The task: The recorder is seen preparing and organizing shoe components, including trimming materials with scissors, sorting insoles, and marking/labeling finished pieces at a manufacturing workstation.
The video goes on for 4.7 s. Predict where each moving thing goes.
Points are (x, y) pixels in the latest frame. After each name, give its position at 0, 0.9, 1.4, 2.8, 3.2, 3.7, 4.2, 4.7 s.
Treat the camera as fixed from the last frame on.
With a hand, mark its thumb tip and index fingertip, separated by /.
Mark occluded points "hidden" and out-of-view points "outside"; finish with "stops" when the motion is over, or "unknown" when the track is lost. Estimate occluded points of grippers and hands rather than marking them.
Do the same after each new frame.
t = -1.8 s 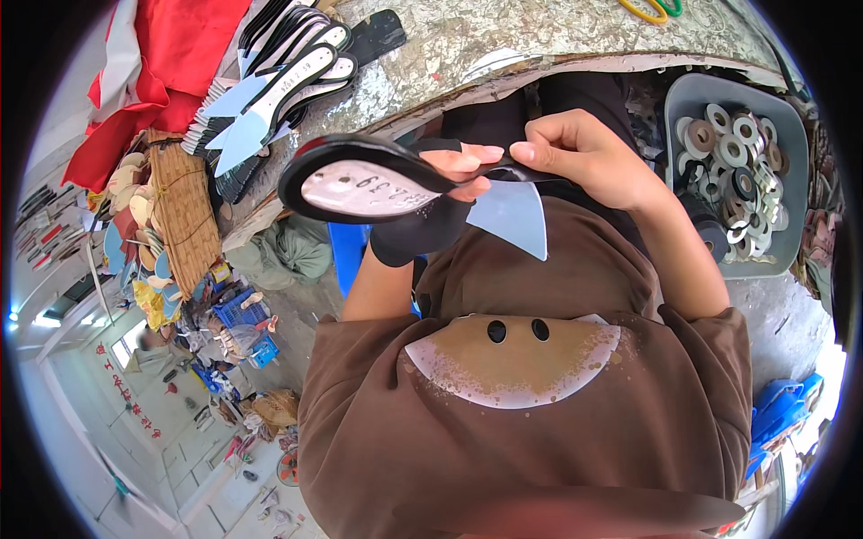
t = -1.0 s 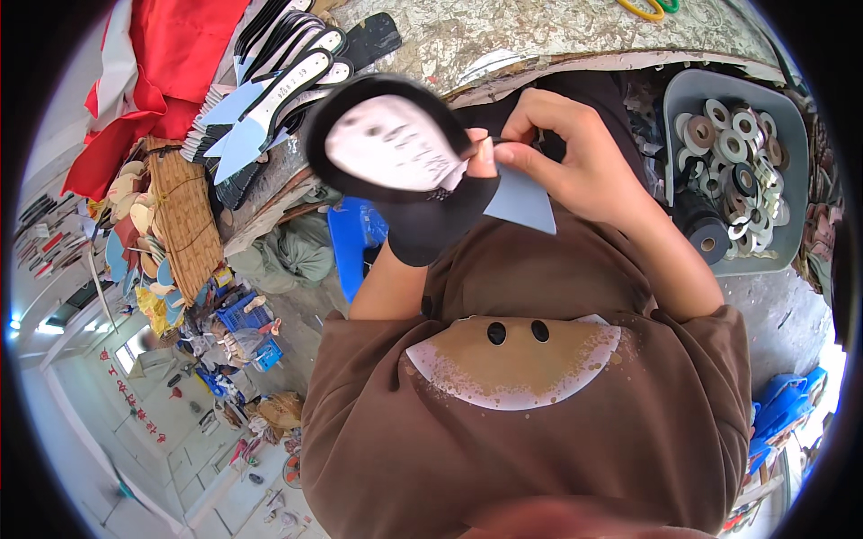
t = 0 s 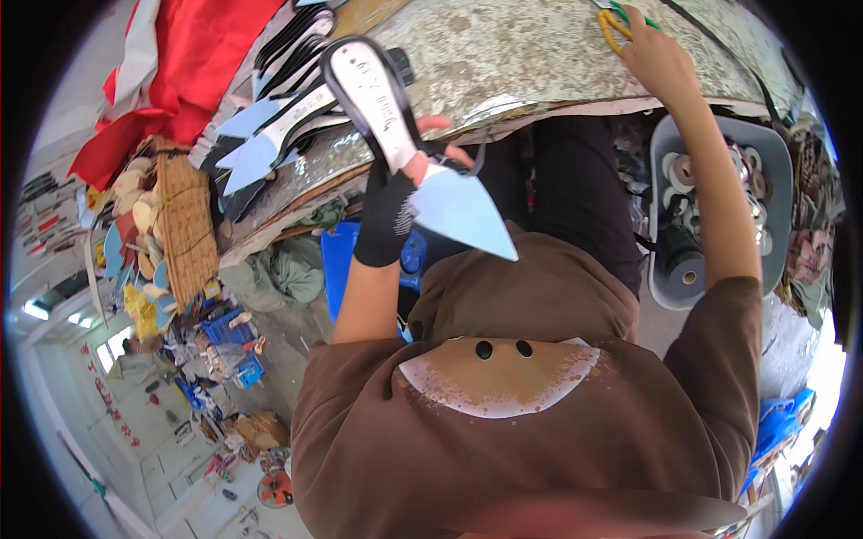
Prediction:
white insole with blue toe: (411, 159) (525, 249) (388, 189) (312, 180) (285, 126) (272, 122) stops
scissors with green and yellow handles: (616, 19) (535, 197) (581, 129) (559, 27) stops
long black tape strip: (721, 47) (721, 47) (721, 47) (721, 47) (721, 47) hidden (672, 168) (606, 93)
left hand: (420, 155)/(442, 127) (514, 197)/(516, 180) (407, 169)/(415, 147) (407, 99)/(371, 108) (332, 96)/(289, 80) (363, 129)/(318, 97) (523, 269)/(546, 231) (406, 182)/(441, 182)
right hand: (617, 36)/(632, 17) (531, 244)/(538, 178) (566, 156)/(565, 125) (493, 183)/(515, 190) (653, 109)/(656, 112) (737, 69)/(744, 71) (496, 235)/(513, 225) (521, 137)/(515, 97)

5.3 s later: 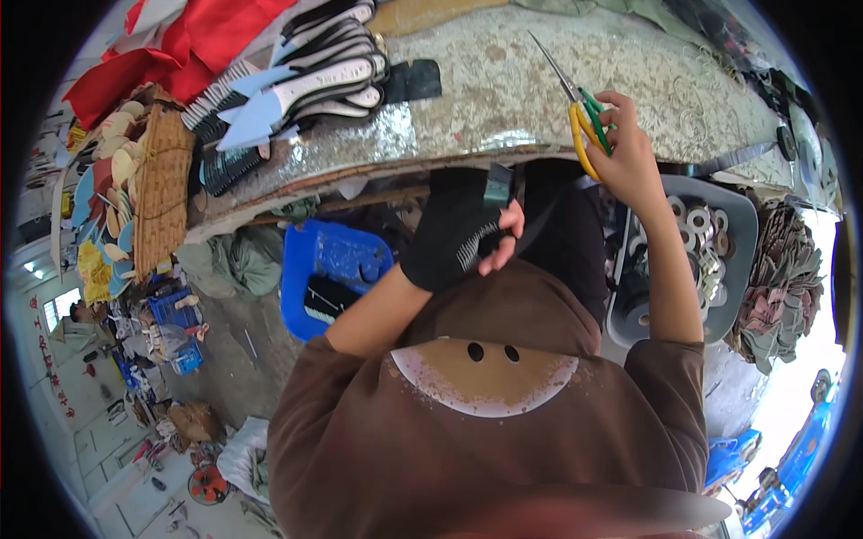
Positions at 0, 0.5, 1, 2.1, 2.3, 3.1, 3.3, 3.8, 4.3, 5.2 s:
scissors with green and yellow handles: (583, 115) (584, 259) (590, 245) (603, 74) stops
long black tape strip: (667, 170) (629, 173) (638, 179) (528, 111) (540, 122) (533, 118) (536, 125) (535, 121) (534, 126) (636, 184)
white insole with blue toe: outside outside outside outside outside outside outside outside outside (535, 56)
white insole with blue toe: hidden hidden hidden hidden hidden hidden hidden hidden outside (442, 115)
small green clip: outside outside outside outside outside (388, 236) hidden hidden hidden hidden
left hand: (513, 211)/(514, 232) (523, 224)/(506, 246) (517, 201)/(517, 222) (482, 71)/(488, 62) outside (375, 247)/(389, 231) (400, 209)/(420, 166) outside outside (400, 104)/(415, 75)
right hand: (597, 144)/(600, 104) (587, 301)/(565, 237) (599, 283)/(568, 228) (522, 127)/(545, 145) (535, 93)/(550, 108) (529, 102)/(549, 116) (529, 105)/(549, 119) (531, 99)/(547, 112) (533, 92)/(551, 108) (523, 116)/(527, 119)

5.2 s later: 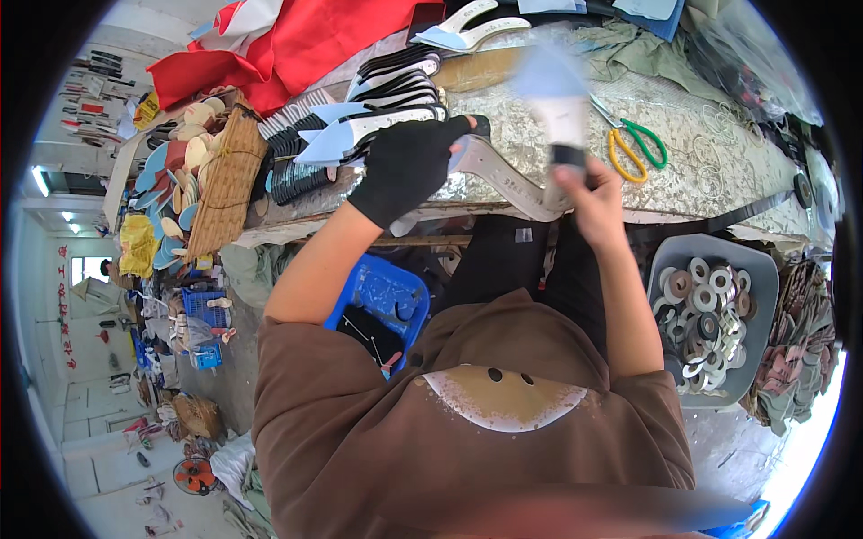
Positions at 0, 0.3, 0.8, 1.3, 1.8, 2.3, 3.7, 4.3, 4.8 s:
long black tape strip: (647, 232) (701, 198) (679, 230) (672, 229) (576, 248) (577, 203) (664, 218) (688, 218) (699, 222)
white insole with blue toe: (562, 119) (688, 145) (538, 191) (493, 209) (507, 144) (527, 148) (541, 155) (564, 171) (581, 215)
white insole with blue toe: (488, 164) (469, 135) (501, 88) stops
left hand: (455, 151)/(469, 128) (433, 120)/(440, 102) (514, 197)/(511, 173) (460, 212)/(457, 204) (478, 144)/(475, 137) (507, 151)/(505, 118) (533, 141)/(536, 136) (558, 162)/(564, 157) (567, 220)/(552, 200)
right hand: (554, 170)/(558, 173) (663, 183)/(657, 175) (569, 238)/(577, 226) (582, 217)/(602, 228) (548, 218)/(551, 209) (540, 127)/(541, 124) (553, 149)/(563, 147) (600, 179)/(611, 177) (607, 196)/(635, 213)

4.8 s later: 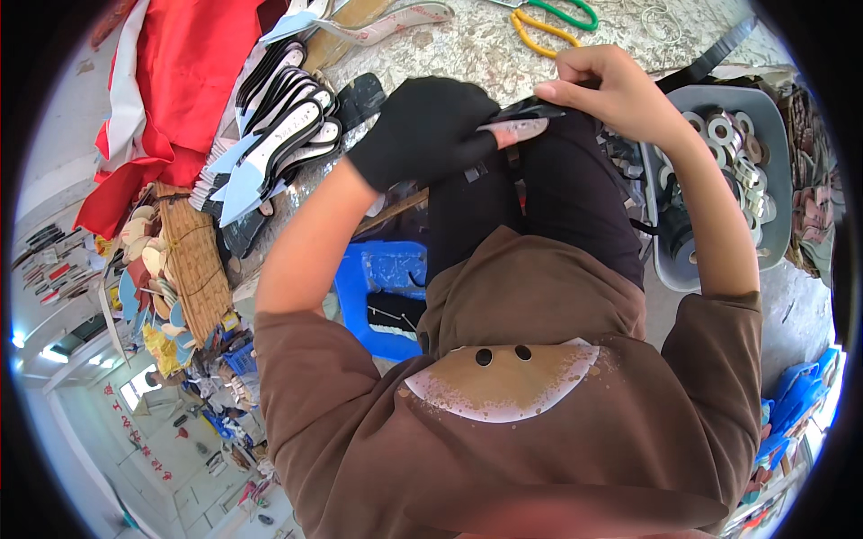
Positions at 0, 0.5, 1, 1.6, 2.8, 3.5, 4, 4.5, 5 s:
scissors with green and yellow handles: (539, 13) (539, 13) (539, 13) (539, 13) (539, 13) (539, 13) (539, 13) (540, 25) (477, 253)
long black tape strip: (674, 81) (604, 140) (578, 124) (622, 129) (633, 135) (620, 157) (641, 132) (547, 178) (547, 174)
white insole with blue toe: (512, 131) (389, 234) (419, 218) (441, 188) (414, 246) (434, 212) (453, 230) (341, 224) (339, 203)
left hand: (505, 140)/(479, 123) (362, 211)/(358, 182) (385, 159)/(395, 134) (471, 189)/(459, 160) (460, 228)/(440, 214) (481, 225)/(457, 182) (433, 258)/(465, 224) (341, 237)/(374, 220) (361, 190)/(352, 181)
right hand: (540, 91)/(587, 96) (446, 181)/(452, 174) (419, 176)/(424, 168) (480, 181)/(485, 171) (485, 179)/(495, 178) (486, 195)/(502, 196) (496, 193)/(518, 186) (556, 22)/(560, 4) (475, 299)/(468, 229)

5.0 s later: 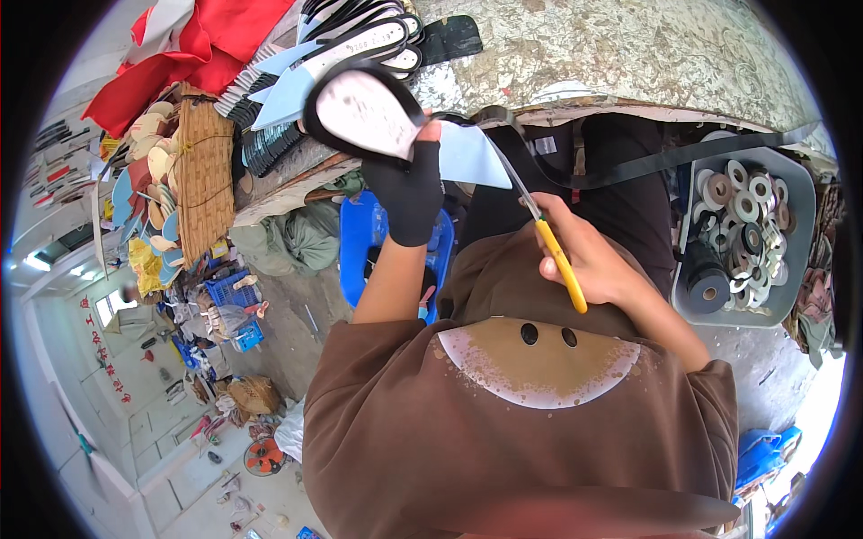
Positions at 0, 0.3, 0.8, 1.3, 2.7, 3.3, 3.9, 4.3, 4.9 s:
scissors with green and yellow handles: (542, 226) (536, 209) (661, 76) (672, 38) stops
long black tape strip: (627, 170) (632, 168) (553, 181) (553, 181) (553, 181) (553, 181) (553, 181) (633, 169) (628, 170)
white insole with blue toe: (405, 135) (506, 247) (408, 194) (476, 214) (324, 66) stops
white insole with blue toe: outside outside outside outside outside outside (456, 19) (520, 52) (531, 54)
left hand: (436, 127)/(429, 115) (476, 181)/(480, 173) (452, 187)/(440, 171) (500, 205)/(491, 186) (386, 54)/(371, 22) (389, 50)/(371, 19) (384, 48)/(345, 19) (546, 159)/(540, 144) (460, 205)/(453, 187)
right hand: (529, 274)/(532, 200) (521, 252)/(530, 190) (657, 90)/(659, 51) (514, 207)/(538, 214) (411, 50)/(428, 46) (417, 47)/(428, 44) (542, 3)/outside (570, 75)/(559, 49) (466, 201)/(469, 193)

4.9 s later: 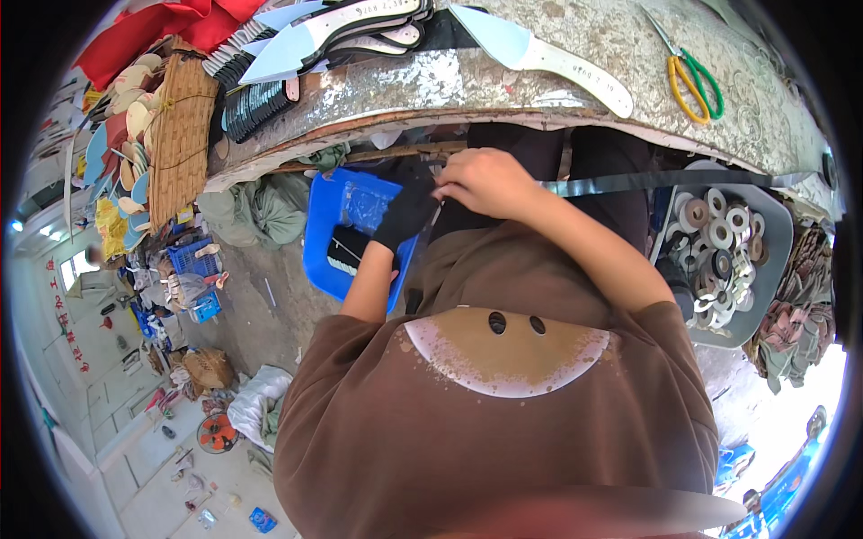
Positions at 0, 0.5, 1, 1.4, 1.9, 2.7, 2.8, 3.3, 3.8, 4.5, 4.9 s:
long black tape strip: (614, 183) (650, 180) (598, 182) (612, 135) (616, 106) (705, 156) (715, 161) (733, 161) (750, 184) (690, 188) (690, 184)
white insole with blue toe: (539, 57) (539, 57) (528, 38) (534, 55) (532, 62) (538, 59) (545, 59) (575, 82) (578, 151) (486, 156) (514, 176)
left hand: (437, 194)/(432, 175) (493, 71)/(489, 68) (489, 33)/(482, 26) (494, 42)/(492, 6) (504, 53)/(505, 44) (525, 37)/(522, 32) (527, 41)/(531, 36) (565, 67)/(570, 59) (563, 153)/(542, 131) (440, 94)/(454, 63) (507, 96)/(526, 113)
right hand: (447, 192)/(452, 184) (526, 122)/(519, 133) (558, 72)/(547, 62) (525, 28)/(523, 23) (537, 32)/(534, 21) (573, 57)/(571, 48) (589, 70)/(580, 56) (612, 92)/(625, 85) (636, 131)/(659, 158) (502, 116)/(522, 121) (525, 139)/(544, 134)

